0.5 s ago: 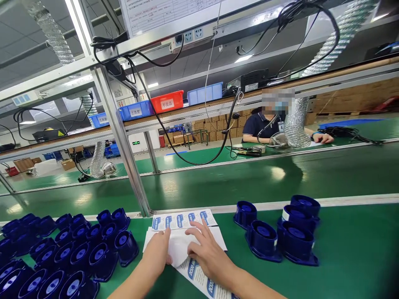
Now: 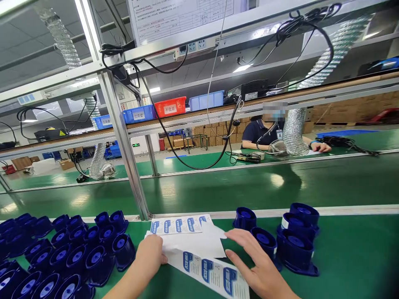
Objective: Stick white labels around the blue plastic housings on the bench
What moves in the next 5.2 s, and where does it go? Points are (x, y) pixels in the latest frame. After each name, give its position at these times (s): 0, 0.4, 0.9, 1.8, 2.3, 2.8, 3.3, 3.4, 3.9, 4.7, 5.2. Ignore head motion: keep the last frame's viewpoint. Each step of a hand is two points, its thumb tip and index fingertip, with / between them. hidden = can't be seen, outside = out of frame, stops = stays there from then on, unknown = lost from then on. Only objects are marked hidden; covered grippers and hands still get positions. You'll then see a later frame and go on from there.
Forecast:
blue plastic housing: (123, 251) (123, 251) (123, 252) (214, 283) (213, 289) (218, 292) (218, 280) (214, 282) (199, 271) (200, 276) (201, 276)
white backing sheet of labels: (203, 269) (188, 251) (186, 245) stops
white and blue label: (214, 233) (215, 216) (213, 218) (208, 232) (207, 233) (209, 230) (210, 229) (210, 236) (229, 269) (226, 275) (222, 284)
left hand: (160, 263)/(160, 252) (154, 260)/(152, 239) (132, 253)/(137, 227) (194, 269)/outside (185, 267)/outside (204, 276)/(224, 275) (208, 275)/(212, 266) (203, 268)/(210, 266) (189, 251)/(190, 246) (194, 259)/(190, 249) (195, 257)/(194, 252)
right hand: (227, 248)/(222, 234) (219, 259)/(222, 226) (215, 256)/(219, 228) (220, 266)/(215, 238) outside/(213, 243) (226, 267)/(214, 241) outside/(219, 239) outside/(218, 241) (231, 258)/(243, 267) (225, 264)/(241, 281) (221, 270)/(238, 290)

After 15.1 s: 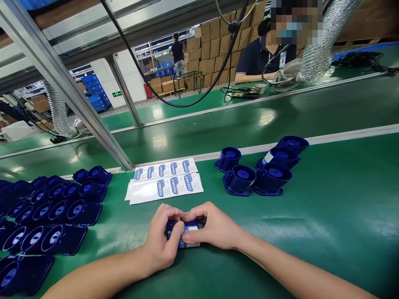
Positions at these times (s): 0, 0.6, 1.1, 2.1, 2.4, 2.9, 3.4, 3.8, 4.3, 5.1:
blue plastic housing: (183, 233) (183, 233) (183, 234) (183, 238) (185, 225) (186, 215) (184, 221) (180, 220) (179, 213) (180, 218)
white and blue label: (189, 237) (187, 237) (187, 236) (187, 247) (190, 229) (189, 221) (186, 229) (181, 228) (180, 228) (178, 228)
left hand: (180, 223)/(183, 218) (175, 220)/(178, 210) (173, 225)/(179, 208) (169, 220)/(176, 206) (158, 206)/(170, 195) (170, 212)/(176, 197) (174, 219)/(178, 204) (175, 217)/(177, 203) unknown
right hand: (183, 241)/(179, 231) (182, 233)/(178, 225) (176, 253)/(172, 231) (191, 242)/(176, 225) (191, 223)/(178, 205) (194, 207)/(180, 198) (192, 215)/(180, 193) (186, 219)/(179, 192) (190, 222)/(180, 193) (186, 217)/(180, 194)

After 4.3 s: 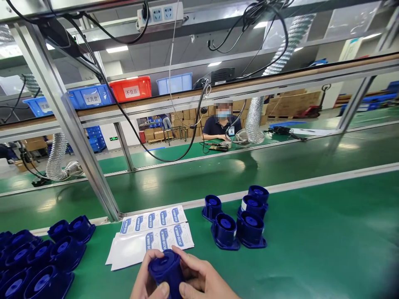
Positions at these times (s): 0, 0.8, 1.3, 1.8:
right hand: (178, 286)/(168, 248) (174, 280)/(168, 250) (178, 270)/(169, 249) (175, 270)/(169, 251)

